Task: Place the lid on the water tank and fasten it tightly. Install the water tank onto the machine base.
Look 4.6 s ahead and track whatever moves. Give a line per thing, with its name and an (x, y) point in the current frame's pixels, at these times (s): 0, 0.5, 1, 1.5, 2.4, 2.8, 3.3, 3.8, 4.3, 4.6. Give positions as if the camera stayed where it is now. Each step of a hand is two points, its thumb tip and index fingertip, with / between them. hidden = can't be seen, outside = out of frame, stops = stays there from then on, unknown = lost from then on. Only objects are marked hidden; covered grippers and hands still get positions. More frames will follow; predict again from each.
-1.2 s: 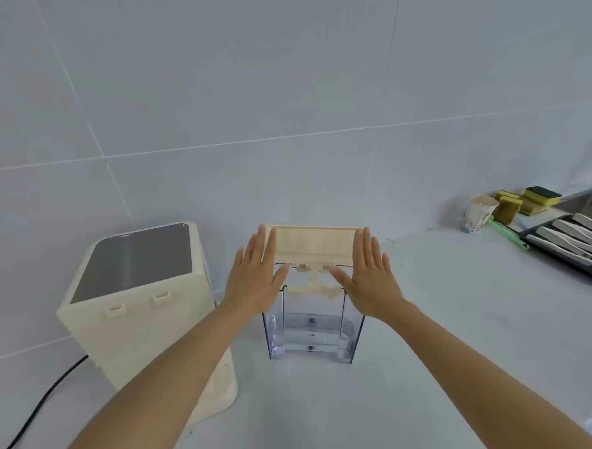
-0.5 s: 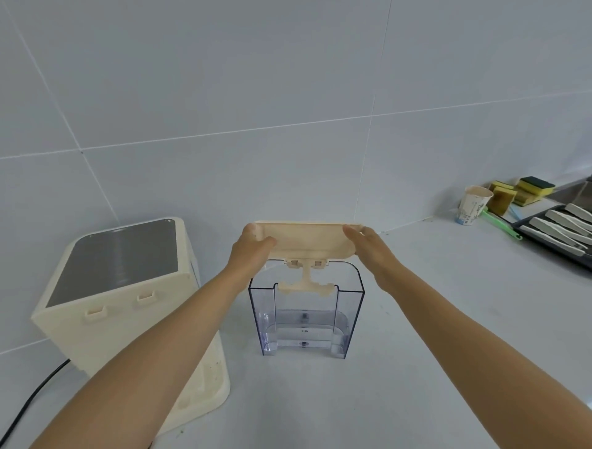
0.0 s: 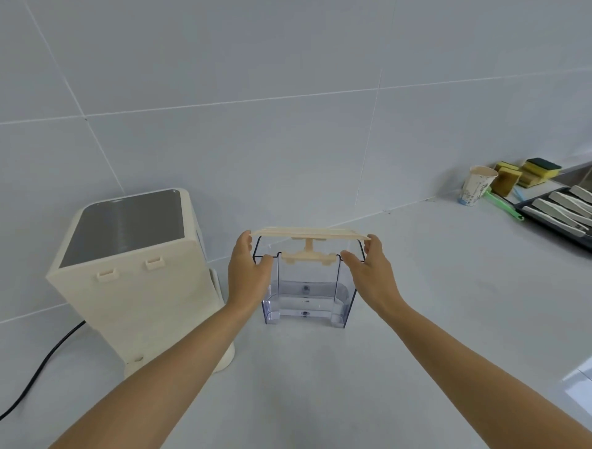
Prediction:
clear plastic water tank: (308, 285) (308, 285) (307, 285) (309, 299) (305, 310) (303, 317) (300, 297) stops
cream tank lid: (309, 233) (309, 245) (308, 245) (307, 257) (316, 255) (310, 260) (297, 254) (296, 253) (301, 252) (301, 251)
left hand: (264, 253)/(250, 229) (275, 281)/(263, 253) (286, 250)/(252, 255) (296, 236)/(274, 239) (327, 255)/(306, 228) (327, 323)/(313, 283) (280, 276)/(284, 241) (266, 276)/(265, 228) (280, 297)/(257, 256) (279, 293)/(262, 257)
right hand: (345, 250)/(358, 234) (341, 270)/(352, 254) (336, 226)/(337, 234) (320, 262)/(331, 272) (322, 216)/(348, 202) (293, 225)/(296, 220) (312, 229)/(317, 229) (325, 243)/(329, 232) (320, 299)/(342, 255) (318, 303)/(337, 266)

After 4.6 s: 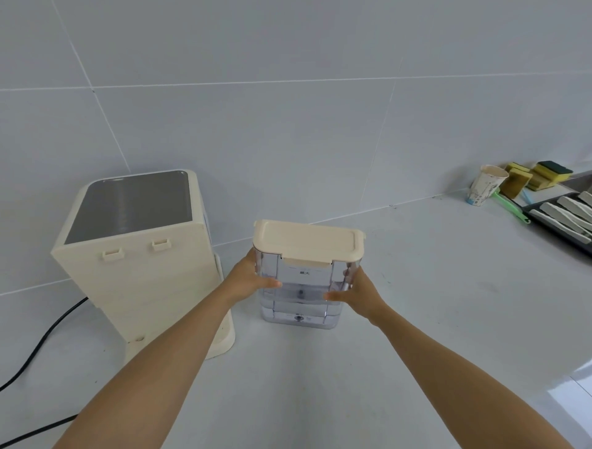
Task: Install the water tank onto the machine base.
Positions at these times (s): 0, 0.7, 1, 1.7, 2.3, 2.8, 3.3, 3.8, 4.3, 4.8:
clear plastic water tank: (303, 286) (260, 269) (202, 265) (131, 273) (143, 293) (148, 303) (153, 308) (154, 310) (151, 311) (147, 315)
cream tank lid: (308, 242) (264, 208) (197, 191) (117, 202) (137, 229) (143, 243) (149, 251) (149, 252) (146, 251) (133, 255)
left hand: (284, 283)/(267, 246) (234, 271)/(214, 236) (173, 270)/(152, 238) (93, 283)/(70, 245) (115, 305)/(93, 260) (115, 317)/(103, 279) (126, 319)/(104, 279) (127, 319)/(99, 292) (127, 322)/(107, 288) (115, 276)/(21, 247)
right hand: (322, 295)/(342, 260) (292, 278)/(302, 238) (238, 269)/(257, 220) (169, 279)/(182, 238) (177, 299)/(184, 251) (180, 306)/(188, 259) (182, 312)/(192, 261) (183, 312)/(194, 260) (179, 317)/(193, 261) (175, 277)/(201, 221)

